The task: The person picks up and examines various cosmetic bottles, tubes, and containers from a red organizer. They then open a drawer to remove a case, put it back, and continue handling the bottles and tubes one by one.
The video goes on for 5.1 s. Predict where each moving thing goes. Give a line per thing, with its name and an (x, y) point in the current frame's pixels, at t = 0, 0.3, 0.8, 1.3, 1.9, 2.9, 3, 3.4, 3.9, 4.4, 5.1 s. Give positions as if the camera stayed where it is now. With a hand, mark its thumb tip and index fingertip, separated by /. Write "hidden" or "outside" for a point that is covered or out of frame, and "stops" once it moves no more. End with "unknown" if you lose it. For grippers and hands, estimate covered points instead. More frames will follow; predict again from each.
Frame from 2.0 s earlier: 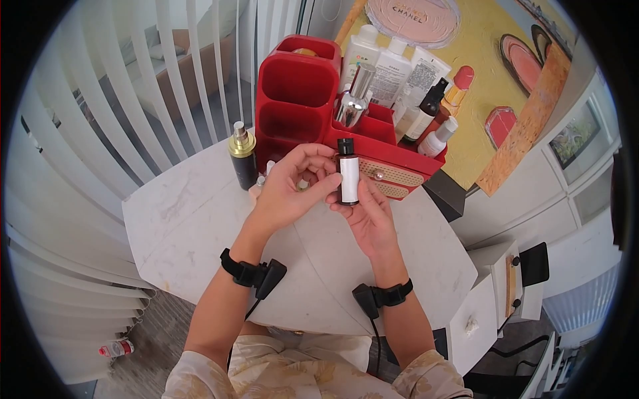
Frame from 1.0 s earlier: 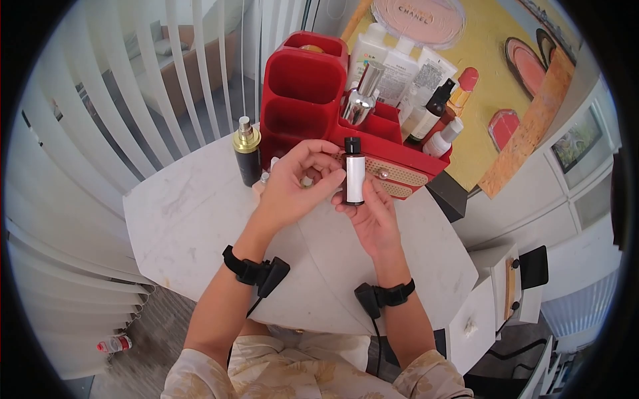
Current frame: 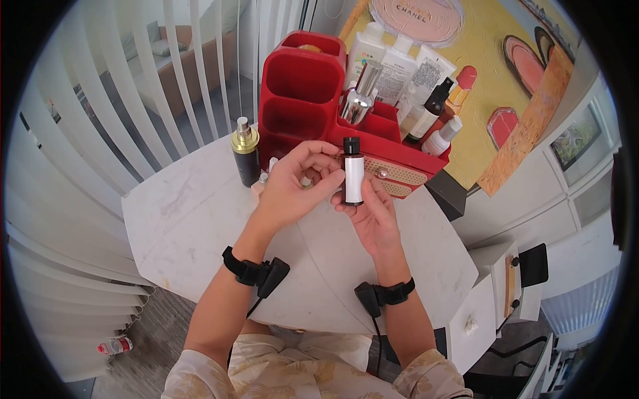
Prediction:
dark brown bottle with white label and black cap: (352, 173) (352, 173) (352, 181) (415, 120) (378, 114) stops
small clear glass bottle with white cap: hidden hidden hidden hidden hidden (326, 190) (328, 188) (343, 193) (336, 194) (331, 196) (329, 196)
left hand: (340, 176)/(336, 152) (339, 177)/(335, 152) (330, 161)/(333, 151) (299, 142)/(323, 156) (295, 138)/(319, 158) (264, 132)/(303, 147) (267, 133)/(304, 148) (311, 147)/(322, 153) (335, 167)/(336, 164) (335, 166)/(334, 167) (333, 166)/(332, 167)
right hand: (368, 183)/(349, 170) (367, 183)/(348, 170) (352, 200)/(351, 163) (400, 128)/(415, 109) (372, 123)/(386, 106) (317, 191)/(322, 172) (327, 186)/(327, 161) (357, 193)/(338, 171) (356, 188)/(331, 177) (349, 190)/(329, 180) (343, 199)/(327, 180)

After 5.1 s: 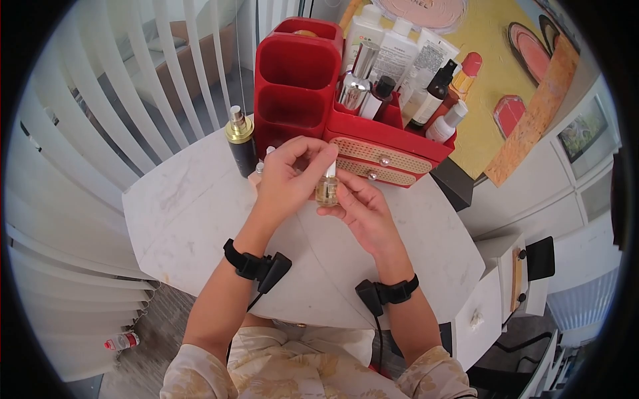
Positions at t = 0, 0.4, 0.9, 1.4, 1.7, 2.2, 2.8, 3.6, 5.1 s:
small clear glass bottle with white cap: (327, 185) (328, 187) (326, 188) (322, 191) (328, 185) (324, 190) (328, 190) (393, 157) (415, 122)
left hand: (331, 153)/(330, 154) (335, 155)/(331, 156) (335, 153)/(330, 158) (338, 155)/(324, 161) (330, 148)/(329, 155) (337, 153)/(328, 160) (339, 154)/(326, 163) (298, 135)/(324, 145) (226, 127)/(246, 167)
right hand: (343, 188)/(326, 168) (338, 192)/(326, 167) (342, 189)/(327, 168) (335, 193)/(325, 166) (346, 185)/(328, 166) (338, 191)/(325, 166) (342, 192)/(327, 168) (380, 171)/(396, 140) (297, 174)/(291, 151)

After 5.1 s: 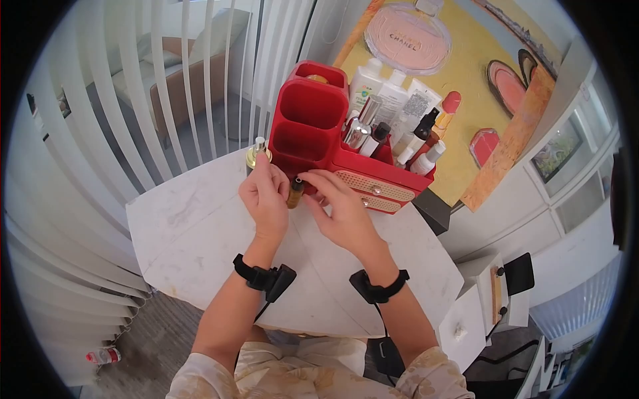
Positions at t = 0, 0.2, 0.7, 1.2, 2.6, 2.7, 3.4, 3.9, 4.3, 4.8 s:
amber liquid bottle with grey label and black cap: (295, 194) (294, 195) (339, 205) (364, 202) (370, 193) stops
left hand: (258, 155)/(271, 191) (262, 156)/(273, 190) (319, 163)/(317, 182) (363, 207)/(360, 192) (356, 215)/(355, 191) (355, 215)/(356, 191) (353, 217)/(356, 192) (353, 213)/(353, 190) stops
right hand: (310, 199)/(307, 180) (303, 195)/(299, 179) (356, 187)/(348, 176) (384, 188)/(376, 173) (369, 200)/(374, 176) (371, 199)/(375, 174) (373, 200)/(377, 174) stops

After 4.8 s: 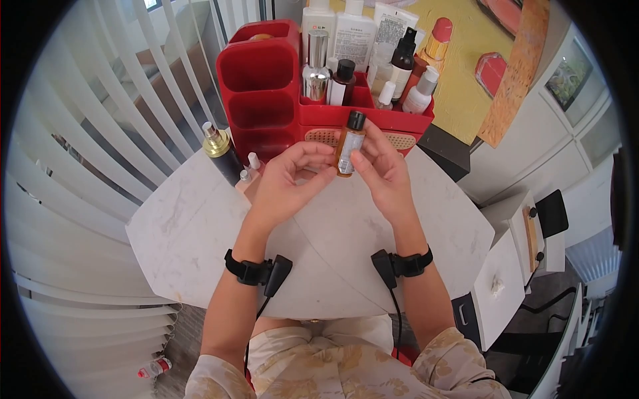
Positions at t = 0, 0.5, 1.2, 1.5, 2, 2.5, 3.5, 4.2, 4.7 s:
right hand: (353, 155)/(358, 118) (352, 155)/(359, 119) (340, 167)/(351, 128) (339, 168)/(349, 128) (341, 164)/(353, 124) (341, 163)/(354, 123) (350, 156)/(361, 119) (347, 158)/(357, 121) (347, 161)/(358, 123)

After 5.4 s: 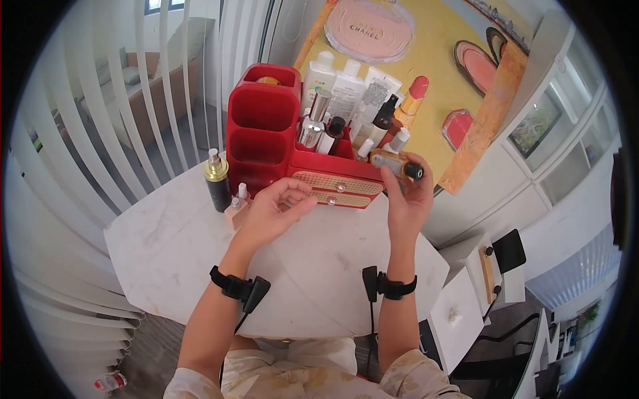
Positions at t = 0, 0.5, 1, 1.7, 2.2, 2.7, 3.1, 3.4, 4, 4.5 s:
amber liquid bottle with grey label and black cap: (395, 165) (380, 148) stops
pink rectangular perfume bottle: (238, 212) (238, 212) hidden hidden (279, 225) (302, 200) (297, 197) stops
left hand: (314, 203)/(309, 191) (311, 201)/(309, 192) (235, 179)/(261, 181) (196, 185)/(233, 178) (207, 178)/(243, 177) (279, 169)/(288, 180) (293, 179)/(295, 182) (292, 177)/(295, 182) (294, 181)/(300, 179) (303, 192)/(305, 180)
right hand: (384, 171)/(404, 154) (381, 157)/(396, 137) (314, 199)/(313, 183) (254, 229)/(237, 207) (275, 230)/(273, 211) (305, 193)/(309, 171) (311, 194)/(309, 175) (309, 207)/(304, 189) (319, 200)/(309, 187) (315, 202)/(305, 186)

